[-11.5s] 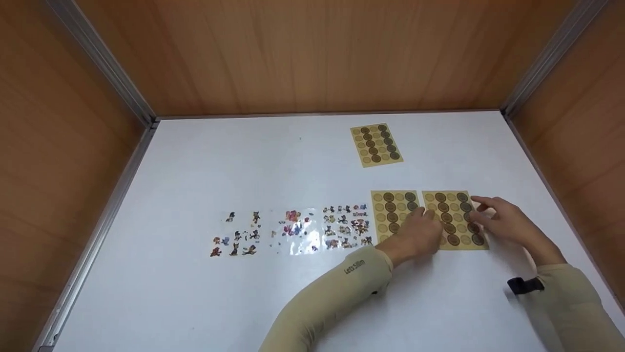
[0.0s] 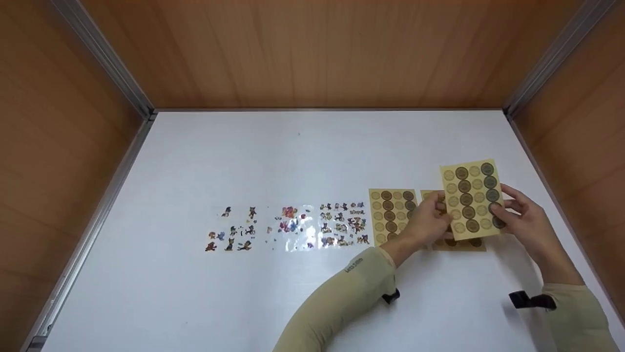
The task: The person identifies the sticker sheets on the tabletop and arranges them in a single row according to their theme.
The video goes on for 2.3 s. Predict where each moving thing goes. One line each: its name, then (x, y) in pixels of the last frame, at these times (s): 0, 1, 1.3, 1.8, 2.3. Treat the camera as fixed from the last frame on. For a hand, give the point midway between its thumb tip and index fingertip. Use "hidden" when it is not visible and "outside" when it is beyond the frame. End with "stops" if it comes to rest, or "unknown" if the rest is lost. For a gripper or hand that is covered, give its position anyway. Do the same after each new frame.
tan sheet of round stickers: (474, 198) (509, 215) (508, 220) stops
left hand: (449, 205) (483, 212) (490, 218) (498, 227) (499, 227)
right hand: (489, 194) (527, 212) (526, 220) (519, 221) (518, 222)

